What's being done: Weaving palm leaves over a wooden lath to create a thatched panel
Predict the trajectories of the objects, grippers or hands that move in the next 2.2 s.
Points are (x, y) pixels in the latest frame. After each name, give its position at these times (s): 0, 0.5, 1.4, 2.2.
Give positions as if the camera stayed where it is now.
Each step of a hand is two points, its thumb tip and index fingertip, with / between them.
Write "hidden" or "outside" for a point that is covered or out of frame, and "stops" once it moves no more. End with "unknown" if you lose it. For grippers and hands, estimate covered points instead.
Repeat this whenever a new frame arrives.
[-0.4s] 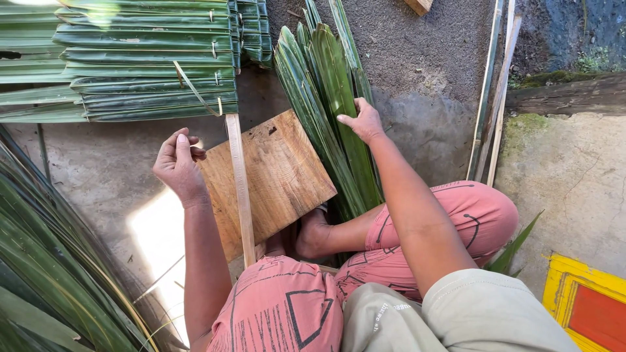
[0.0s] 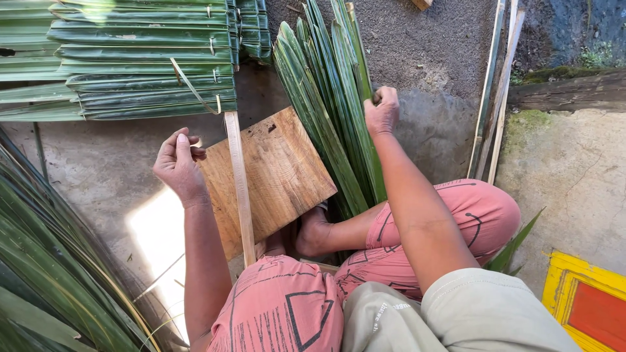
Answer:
pale green ribbed palm leaf: hidden hidden (367, 108) (340, 59)
left hand: (178, 137)/(183, 131) (202, 139)/(206, 133) (209, 143)/(217, 139) (248, 154)/(250, 146)
right hand: (368, 101)/(376, 102) (367, 110)/(377, 105) (348, 111)/(361, 106) (366, 58)/(363, 68)

